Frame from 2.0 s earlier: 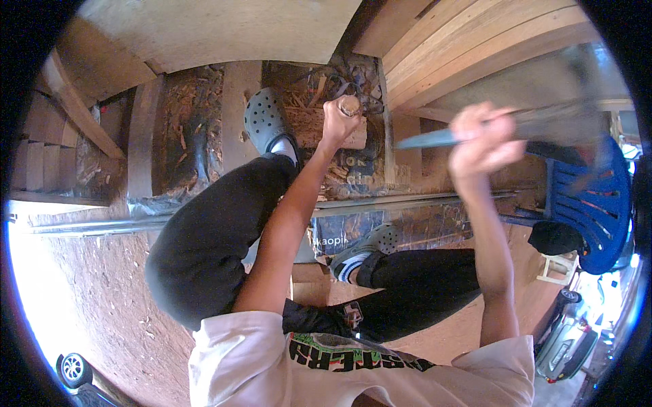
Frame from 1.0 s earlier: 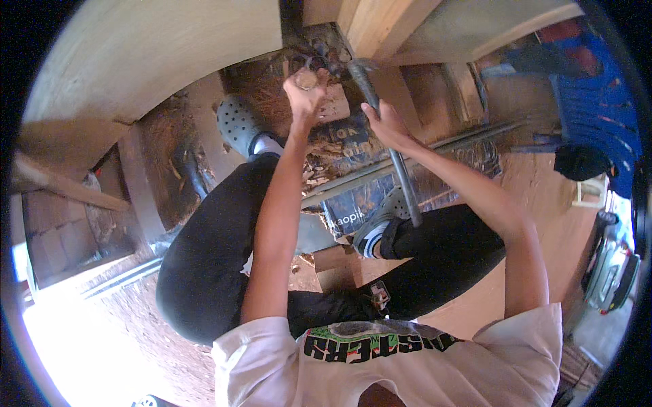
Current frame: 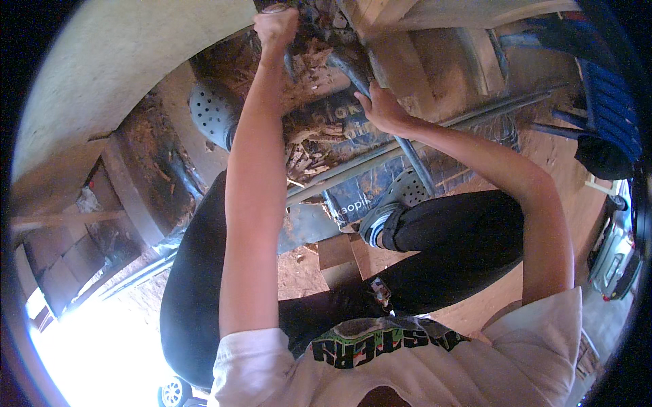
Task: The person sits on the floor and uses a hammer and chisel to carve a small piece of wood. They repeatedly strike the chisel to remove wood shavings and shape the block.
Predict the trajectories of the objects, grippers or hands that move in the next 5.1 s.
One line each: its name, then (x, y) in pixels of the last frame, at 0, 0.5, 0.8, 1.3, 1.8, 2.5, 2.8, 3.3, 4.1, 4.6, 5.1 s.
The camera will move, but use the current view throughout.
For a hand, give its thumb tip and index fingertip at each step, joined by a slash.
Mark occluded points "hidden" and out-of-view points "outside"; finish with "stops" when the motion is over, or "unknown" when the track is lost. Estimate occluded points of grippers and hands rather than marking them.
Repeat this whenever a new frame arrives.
claw hammer: (383, 112) (385, 109) (393, 119) (404, 109) (421, 100) (413, 71) (399, 58) (329, 89) (403, 120) (393, 118) (395, 132)
wooden-handled chisel: (283, 43) (281, 38) (292, 46) (217, 31) (218, 241) (241, 188) (234, 180) (241, 169) (283, 94) (285, 112) (286, 114)
left hand: (285, 16)/(277, 22) (287, 17)/(275, 20) (312, 33)/(295, 32) outside/(183, 7) (84, 248)/(112, 252) (148, 194)/(164, 199) (159, 185)/(174, 191) (179, 164)/(189, 174) (290, 67)/(287, 81) (278, 89)/(281, 101) (297, 94)/(294, 102)
right hand: (357, 95)/(371, 94) (354, 88)/(368, 91) (359, 94)/(370, 90) (366, 92)/(380, 91) (376, 87)/(399, 83) (376, 68)/(397, 62) (377, 64)/(397, 53) (281, 84)/(303, 87) (378, 106)/(390, 116) (365, 88)/(374, 101) (376, 108)/(384, 123)

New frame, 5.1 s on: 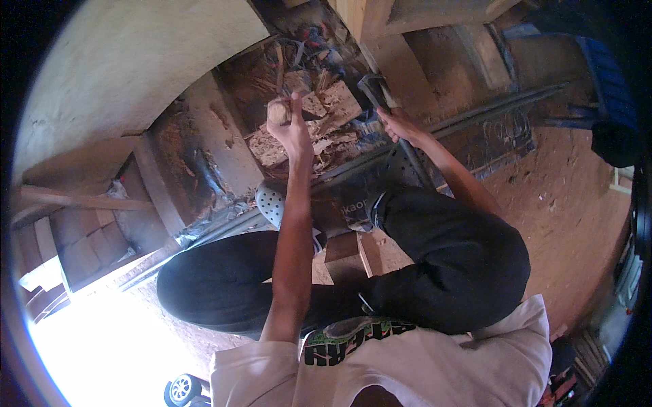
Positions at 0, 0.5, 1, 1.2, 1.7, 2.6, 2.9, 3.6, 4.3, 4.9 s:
claw hammer: (397, 130) (412, 136) (414, 142) (413, 143) (406, 137) (397, 133) (396, 134) (403, 131) (418, 102) (428, 70)
wooden-handled chisel: (287, 112) (296, 105) (312, 138) (296, 125) (286, 108) (294, 111) (295, 110) (302, 106) (325, 91) (319, 91)
left hand: (295, 94)/(294, 101) (310, 91)/(305, 93) (331, 122)/(316, 118) (303, 107)/(295, 109) (277, 87)/(279, 94) (303, 94)/(301, 101) (307, 94)/(303, 99) (320, 95)/(314, 98) (345, 87)/(330, 84) (336, 85)/(334, 91)
right hand: (377, 108)/(386, 122) (391, 120)/(399, 132) (395, 127)/(401, 138) (395, 128)/(400, 141) (388, 128)/(396, 132) (377, 121)/(384, 126) (377, 122)/(386, 130) (384, 120)/(393, 121) (386, 93)/(394, 93) (400, 70)/(410, 82)

